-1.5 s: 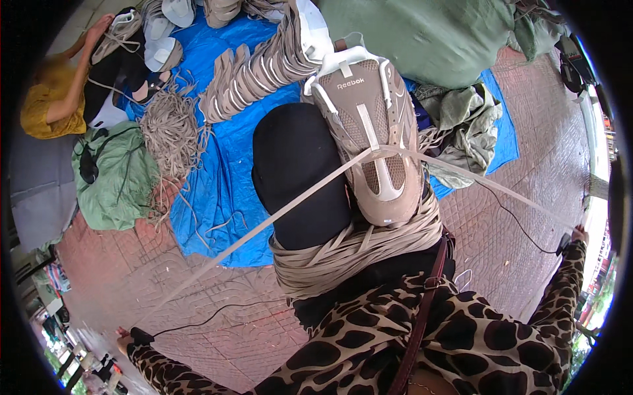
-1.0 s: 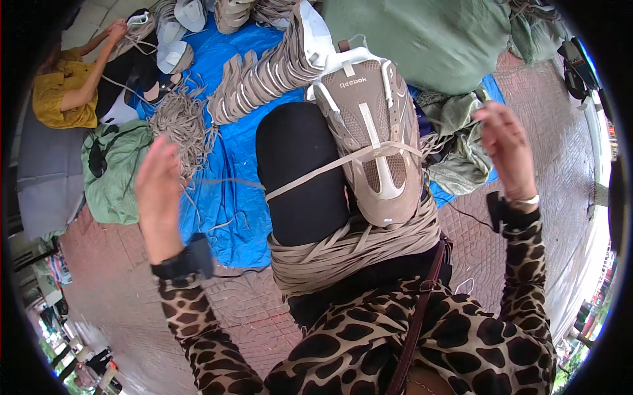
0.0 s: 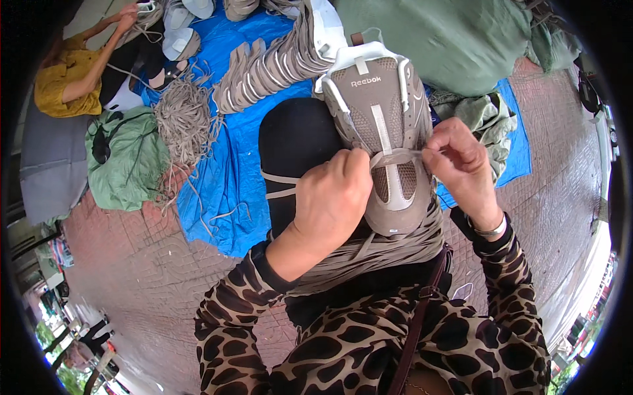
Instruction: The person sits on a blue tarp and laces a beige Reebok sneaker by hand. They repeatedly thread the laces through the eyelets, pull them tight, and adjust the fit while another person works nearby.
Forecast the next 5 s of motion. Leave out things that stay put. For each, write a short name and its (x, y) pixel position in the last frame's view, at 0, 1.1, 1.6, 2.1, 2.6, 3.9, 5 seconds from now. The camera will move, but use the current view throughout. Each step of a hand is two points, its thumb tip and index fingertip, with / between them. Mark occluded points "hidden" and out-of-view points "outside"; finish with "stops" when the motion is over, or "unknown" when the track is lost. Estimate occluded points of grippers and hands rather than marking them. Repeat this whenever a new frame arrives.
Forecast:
beige Reebok sneaker: (384, 140) (385, 139) (384, 128) (385, 126) (385, 146) (391, 145) (391, 145)
beige flat shoelace: (396, 155) (399, 151) (391, 137) (390, 129) (386, 143) (397, 155) (396, 161)
left hand: (362, 168)/(360, 167) (364, 164)/(365, 142) (374, 153)/(360, 135) (374, 135)/(363, 118) (369, 100)/(366, 99) (362, 59)/(363, 62) unknown
right hand: (428, 156)/(430, 154) (428, 154)/(422, 128) (430, 141)/(419, 117) (425, 138)/(415, 116) (424, 151)/(422, 122) (383, 12)/(375, 18) outside/(348, 22)

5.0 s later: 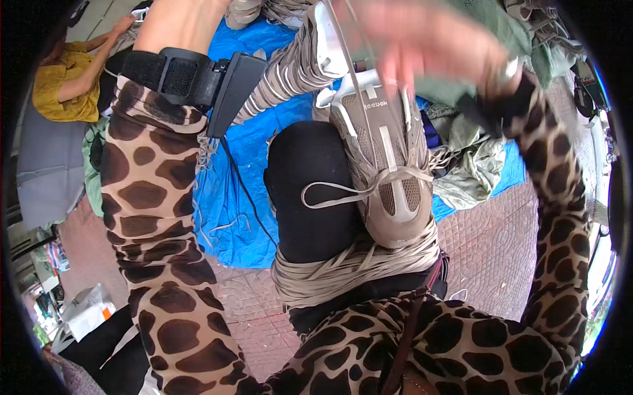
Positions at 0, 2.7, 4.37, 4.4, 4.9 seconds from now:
right hand: (365, 18)/(353, 50) (600, 143)/(596, 132) (417, 160)/(422, 162) stops

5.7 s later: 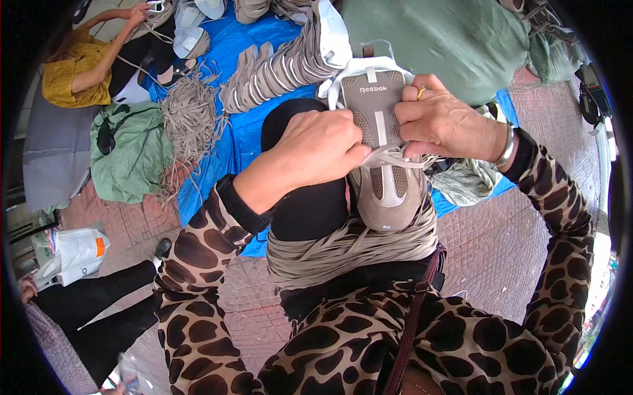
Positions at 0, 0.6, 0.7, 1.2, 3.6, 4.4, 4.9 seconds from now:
beige flat shoelace: (388, 156) (389, 143) (385, 143) (383, 147) (378, 141) (378, 134) (377, 135)
left hand: (350, 150)/(346, 145) (369, 60)/(370, 61) (364, 37)/(364, 39) (366, 2)/(379, 8) (357, 30)/(373, 55) (90, 151)/(103, 139) (159, 138)/(165, 123)
right hand: (416, 161)/(416, 141) (382, 21)/(378, 22) (372, 2)/(362, 6) outside unknown

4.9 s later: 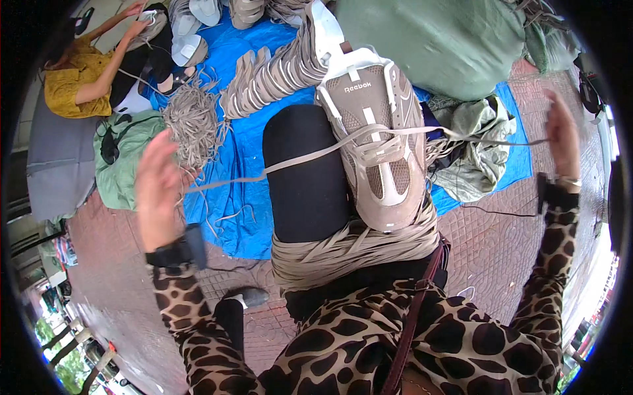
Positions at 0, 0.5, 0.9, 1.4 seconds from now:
beige flat shoelace: (378, 136) (376, 150) (376, 145) (381, 148)
left hand: (162, 149)/(167, 133) (330, 164)/(331, 170) (309, 139)/(314, 122) (329, 152)/(331, 155)
right hand: (558, 106)/(549, 97) (417, 131)/(422, 146) (412, 132)/(423, 133) (410, 131)/(418, 131)

